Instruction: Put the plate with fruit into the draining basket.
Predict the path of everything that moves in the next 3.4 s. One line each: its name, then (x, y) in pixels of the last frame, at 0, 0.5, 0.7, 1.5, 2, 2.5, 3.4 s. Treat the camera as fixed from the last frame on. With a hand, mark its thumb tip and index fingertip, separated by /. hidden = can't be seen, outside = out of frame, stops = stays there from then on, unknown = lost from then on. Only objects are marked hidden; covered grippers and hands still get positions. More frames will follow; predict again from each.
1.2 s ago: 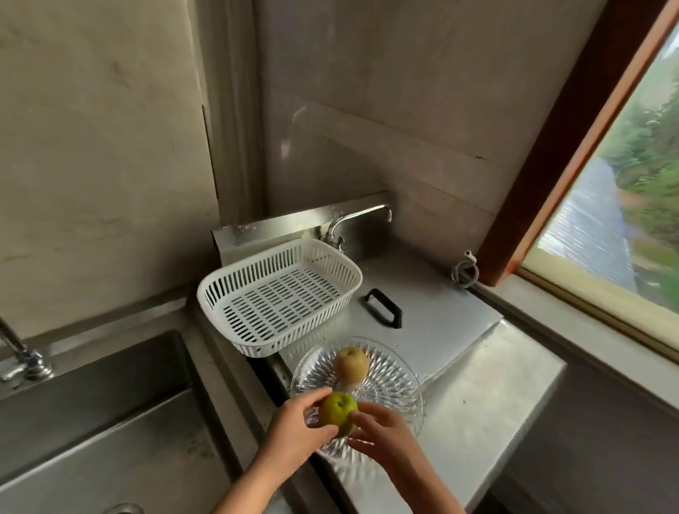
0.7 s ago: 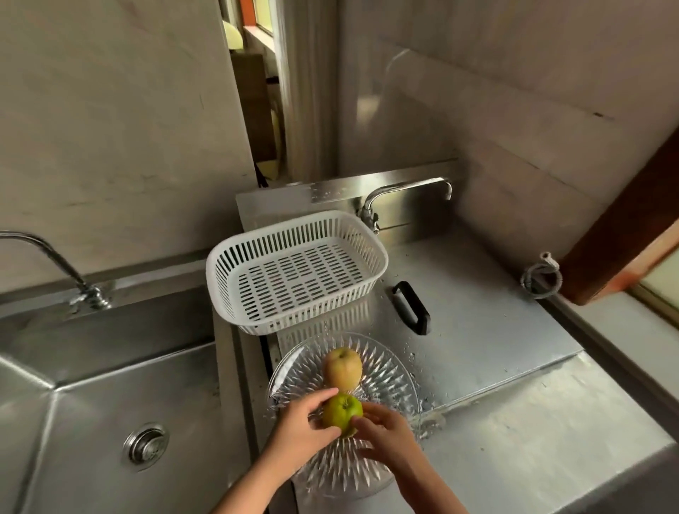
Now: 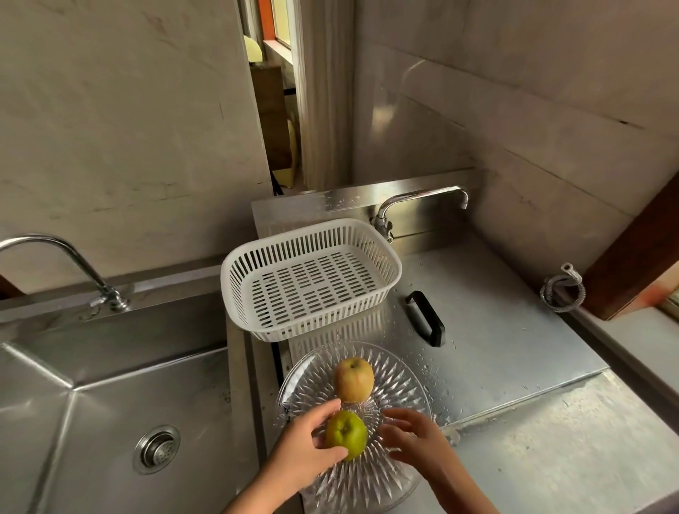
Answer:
green apple: (346, 435) (346, 435) (346, 435) (326, 349) (301, 279) stops
clear glass plate: (354, 426) (354, 426) (355, 428) (337, 354) (308, 280) stops
yellow-red apple: (353, 379) (353, 379) (353, 379) (333, 294) (303, 243) stops
left hand: (343, 454)/(340, 399) (288, 425)/(283, 404) (278, 441)/(283, 405) (245, 364)/(250, 326) (243, 293)/(240, 271) (251, 295)/(249, 275) (256, 287)/(247, 279)
right hand: (384, 432)/(379, 419) (421, 410)/(420, 400) (422, 416)/(421, 408) (429, 335)/(414, 317) (375, 261)/(368, 253) (367, 260)/(360, 255) (362, 263)/(362, 257)

